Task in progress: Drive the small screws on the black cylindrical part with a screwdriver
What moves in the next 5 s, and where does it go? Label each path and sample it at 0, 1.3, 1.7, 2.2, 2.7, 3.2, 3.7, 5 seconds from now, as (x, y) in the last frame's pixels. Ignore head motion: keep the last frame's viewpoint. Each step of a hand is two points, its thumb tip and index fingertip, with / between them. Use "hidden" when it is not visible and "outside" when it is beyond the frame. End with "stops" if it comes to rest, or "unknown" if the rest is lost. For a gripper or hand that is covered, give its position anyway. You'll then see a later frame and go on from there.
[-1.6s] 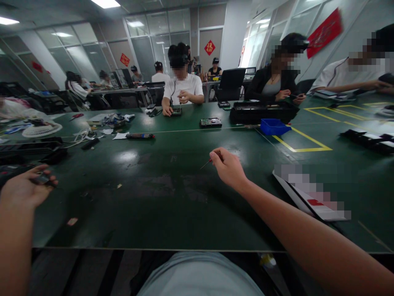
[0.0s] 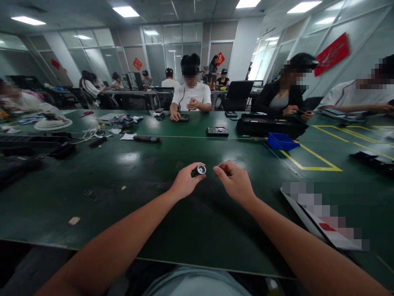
right hand: (216, 167)/(217, 174) (215, 168)/(218, 175) (218, 168)/(218, 173) (225, 163)/(223, 162) (217, 167)/(222, 172) (223, 164)/(218, 167) (223, 165)/(221, 162) (225, 161)/(223, 164)

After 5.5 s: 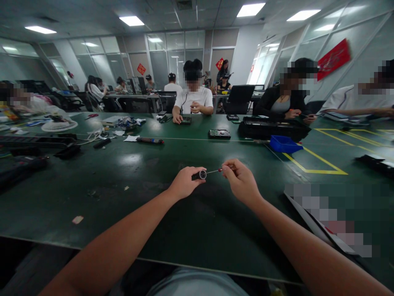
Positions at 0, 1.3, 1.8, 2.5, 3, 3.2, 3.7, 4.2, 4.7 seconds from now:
right hand: (223, 166)/(222, 168) (226, 163)/(221, 166) (225, 165)/(221, 166) (231, 158)/(228, 164) (229, 162)/(225, 164) (227, 163)/(223, 165) (226, 164)/(223, 166) (220, 168)/(219, 169) (224, 167)/(218, 166)

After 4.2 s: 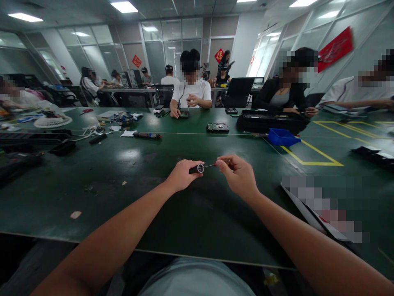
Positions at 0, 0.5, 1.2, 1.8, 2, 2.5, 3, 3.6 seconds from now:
left hand: (202, 174)/(205, 163) (202, 174)/(205, 163) (201, 174)/(204, 164) (202, 172)/(206, 163) (200, 172)/(204, 164) (201, 172)/(204, 163) (201, 174)/(204, 164) (198, 167)/(198, 160)
right hand: (218, 161)/(217, 162) (221, 159)/(215, 159) (222, 158)/(217, 159) (228, 152)/(224, 158) (229, 151)/(225, 157) (221, 156)/(218, 159) (228, 154)/(224, 156) (225, 156)/(222, 160)

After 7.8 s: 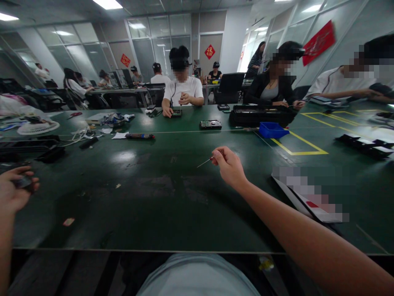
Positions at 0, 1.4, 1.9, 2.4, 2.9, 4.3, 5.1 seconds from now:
black cylindrical part with silver rim: (23, 183) (185, 163) (187, 164) stops
left hand: (29, 179)/(28, 171) (191, 170)/(191, 160) (192, 169)/(192, 158) (193, 171)/(194, 160) stops
right hand: (215, 151)/(213, 156) (208, 157)/(209, 163) (215, 153)/(213, 150) (210, 156)/(208, 155) (205, 159)/(215, 168) (217, 148)/(213, 154) (217, 152)/(213, 153)

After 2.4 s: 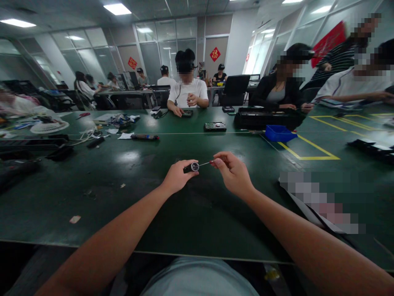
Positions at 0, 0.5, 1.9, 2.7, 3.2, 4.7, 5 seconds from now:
right hand: (216, 159)/(213, 158) (211, 162)/(220, 171) (223, 151)/(218, 157) (222, 154)/(218, 156) (212, 162)/(221, 171) (217, 158)/(213, 160) (219, 153)/(216, 159)

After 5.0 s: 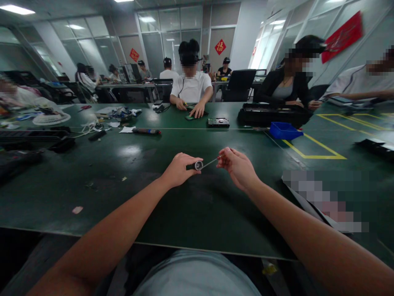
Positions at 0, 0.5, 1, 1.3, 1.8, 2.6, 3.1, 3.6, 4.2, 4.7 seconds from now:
right hand: (222, 148)/(219, 155) (226, 148)/(222, 151) (221, 152)/(219, 154) (222, 151)/(219, 154) (213, 159)/(222, 166) (218, 156)/(213, 154) (219, 157)/(216, 151) (224, 147)/(221, 154) (221, 152)/(218, 155) (223, 152)/(220, 156)

